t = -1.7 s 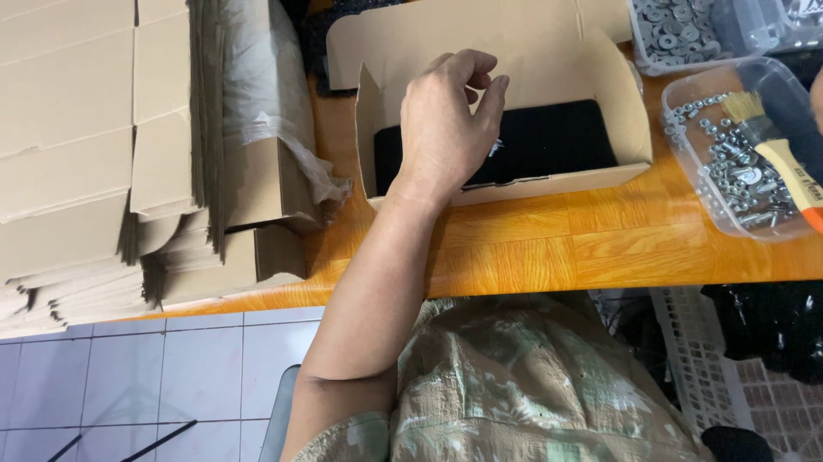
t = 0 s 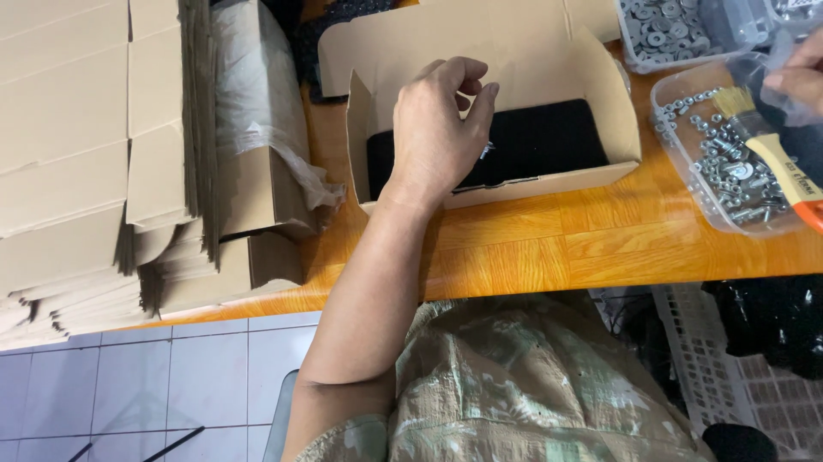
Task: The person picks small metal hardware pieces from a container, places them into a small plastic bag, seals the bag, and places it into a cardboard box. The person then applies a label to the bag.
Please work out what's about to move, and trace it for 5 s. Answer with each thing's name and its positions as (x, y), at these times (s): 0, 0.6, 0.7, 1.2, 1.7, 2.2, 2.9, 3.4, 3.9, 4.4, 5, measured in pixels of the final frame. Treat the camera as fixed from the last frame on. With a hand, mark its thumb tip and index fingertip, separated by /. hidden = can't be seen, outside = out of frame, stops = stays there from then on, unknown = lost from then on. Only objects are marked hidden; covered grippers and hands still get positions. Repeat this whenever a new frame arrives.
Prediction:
clear zip bag with red stripe: (782, 77) (773, 74) (760, 71) (653, 45) (504, 100) (479, 73) (490, 73) (487, 107) (487, 109) (482, 120) (499, 118)
left hand: (490, 90)/(486, 80) (491, 92)/(487, 80) (490, 93)/(486, 82) (506, 58)/(527, 101) (490, 74)/(500, 67) (464, 50)/(474, 35) (440, 45)/(440, 30) (489, 77)/(489, 55) (491, 83)/(482, 66) (488, 76)/(482, 92) (491, 78)/(489, 78)
right hand: (767, 72)/(785, 84) (770, 51)/(764, 57) unknown

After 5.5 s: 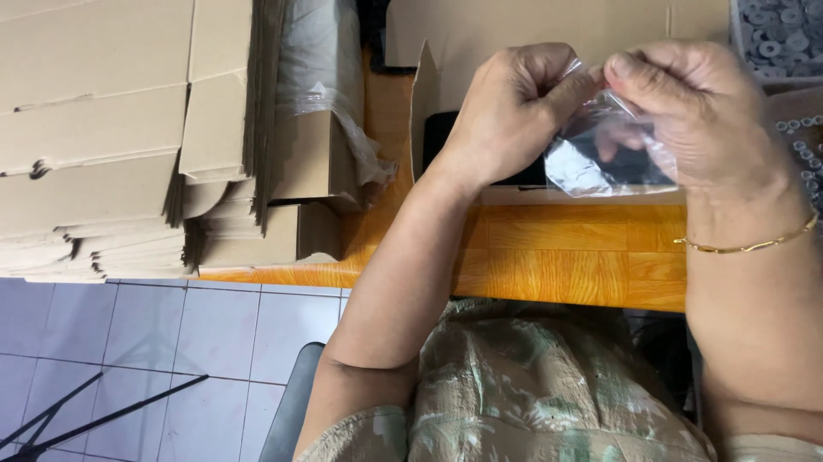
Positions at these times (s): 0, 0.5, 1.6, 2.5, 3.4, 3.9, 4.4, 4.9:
clear zip bag with red stripe: (604, 136) (588, 128) (603, 125) (576, 114) (559, 99) (569, 95) (556, 96) (564, 96)
left hand: (601, 72)/(556, 116) (603, 67)/(537, 101) (602, 73)/(607, 76) (587, 62)/(586, 41) (578, 57)/(575, 14) (589, 51)/(574, 12) (585, 66)/(516, 94) (599, 62)/(531, 90)
right hand: (612, 65)/(615, 104) (599, 67)/(621, 93) (611, 63)/(621, 75) (602, 48)/(610, 89) (576, 78)/(603, 77) (588, 74)/(605, 74) (587, 75)/(604, 70) (601, 74)/(624, 68)

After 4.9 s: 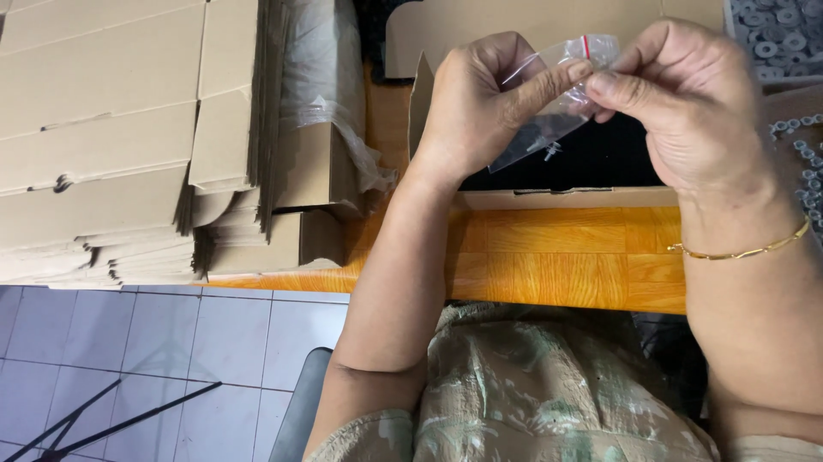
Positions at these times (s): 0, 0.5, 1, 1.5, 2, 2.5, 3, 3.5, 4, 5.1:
clear zip bag with red stripe: (553, 103) (571, 92) (568, 82) (579, 81) (571, 74) (569, 88) (555, 86) (541, 82) (508, 73) (521, 82)
left hand: (582, 70)/(519, 98) (584, 64)/(546, 21) (582, 90)/(546, 65) (583, 85)/(572, 38) (585, 82)/(543, 75) (567, 92)/(565, 45) (549, 108)/(559, 39) (562, 99)/(525, 63) (532, 102)/(493, 52) (540, 108)/(507, 63)
right hand: (590, 81)/(611, 74) (584, 68)/(611, 76) (566, 88)/(587, 101) (573, 83)/(568, 81) (566, 91)/(557, 83) (560, 101)/(543, 62) (553, 101)/(555, 104) (578, 78)/(587, 70) (536, 175)/(535, 160) (552, 163)/(544, 148)

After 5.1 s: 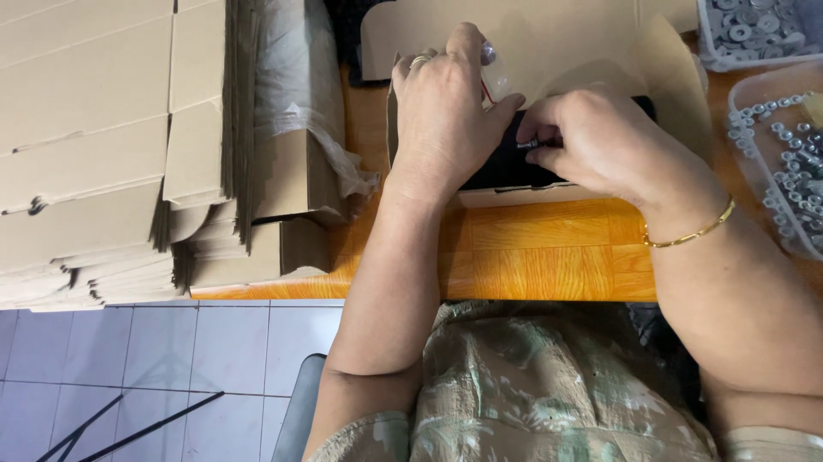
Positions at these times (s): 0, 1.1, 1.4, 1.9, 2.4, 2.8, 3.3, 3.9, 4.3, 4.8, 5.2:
clear zip bag with red stripe: (495, 77) (528, 93) (529, 90) (522, 77) (555, 73) (541, 86) (553, 72) (581, 57) (574, 78) (547, 59) (534, 63)
pair of small silver bolts: (529, 144) (522, 116) (533, 110) (552, 99) (572, 87) (557, 103) (559, 107) (569, 106) (571, 118) (567, 93) (563, 92)
left hand: (516, 103)/(480, 59) (540, 121)/(520, 87) (550, 114)/(526, 77) (549, 102)/(520, 71) (558, 118)/(552, 86) (565, 127)/(545, 112) (568, 135)/(563, 86) (549, 118)/(537, 90) (572, 144)/(568, 99) (553, 89)/(550, 58) (555, 109)/(544, 70)
right hand: (533, 157)/(524, 142) (520, 114)/(533, 76) (523, 101)/(534, 75) (519, 106)/(532, 92) (588, 42)/(587, 45) (566, 69)/(575, 68) (575, 54)/(590, 62) (608, 11)/(622, 25) (572, 48)/(582, 42) (564, 57)/(569, 44) (573, 47)/(582, 50)

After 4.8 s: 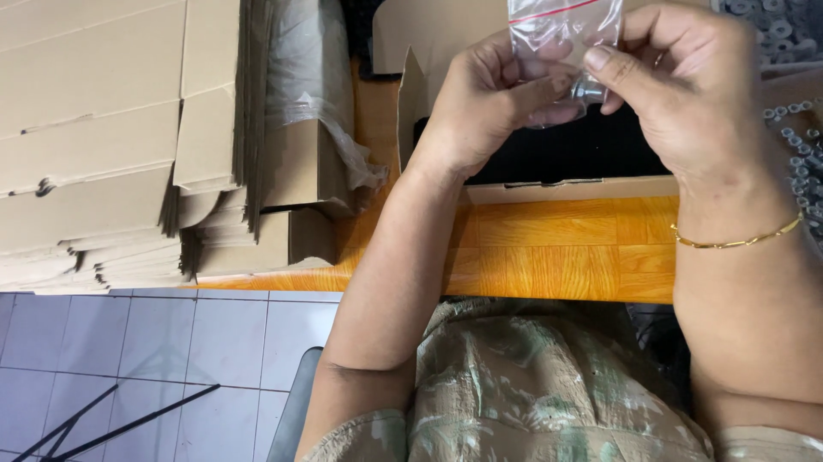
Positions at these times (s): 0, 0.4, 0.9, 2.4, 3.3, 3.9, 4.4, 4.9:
clear zip bag with red stripe: (563, 56) (550, 60) (571, 55) (566, 56) (589, 51) (598, 48) (585, 47) (598, 61)
pair of small silver bolts: (584, 90) (581, 88) (557, 96) (538, 94) (585, 90) (554, 89) (546, 84) (543, 104)
left hand: (568, 87)/(566, 56) (569, 107)/(560, 67) (549, 59)/(562, 33) (545, 37)/(544, 47) (565, 86)/(558, 59) (547, 45)/(546, 45) (547, 50)/(537, 48) (544, 51)/(545, 58)
right hand: (580, 55)/(585, 42) (591, 45)/(599, 48) (592, 59)/(598, 39) (563, 82)/(571, 95) (602, 42)/(600, 31) (553, 123)/(554, 102) (566, 109)/(572, 102) (600, 50)/(600, 48)

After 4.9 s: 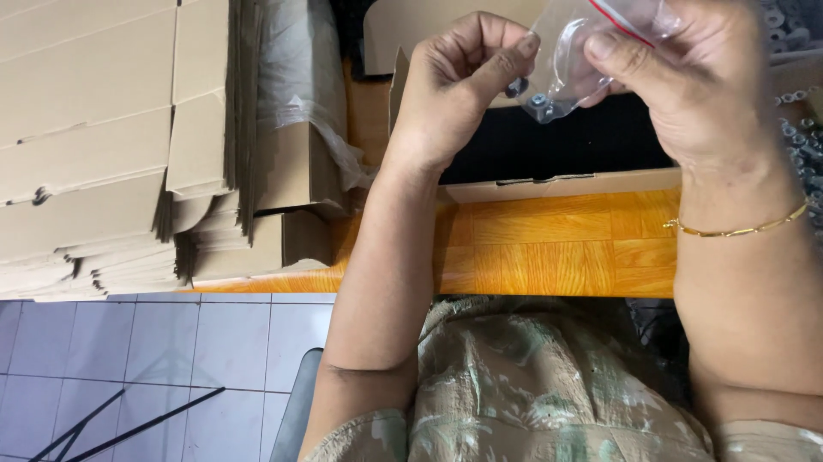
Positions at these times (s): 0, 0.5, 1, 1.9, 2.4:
clear zip bag with red stripe: (585, 54) (578, 49) (546, 48) (544, 51) (546, 59)
pair of small silver bolts: (531, 99) (555, 72) hidden hidden hidden
left hand: (530, 46)/(532, 53) (587, 84)/outside (578, 86)/(530, 44) (547, 94)/(538, 44) (549, 88)/(537, 45)
right hand: (586, 43)/(587, 41) (602, 12)/(584, 4) (557, 52)/(568, 12) (549, 64)/(548, 62) (540, 64)/(535, 55)

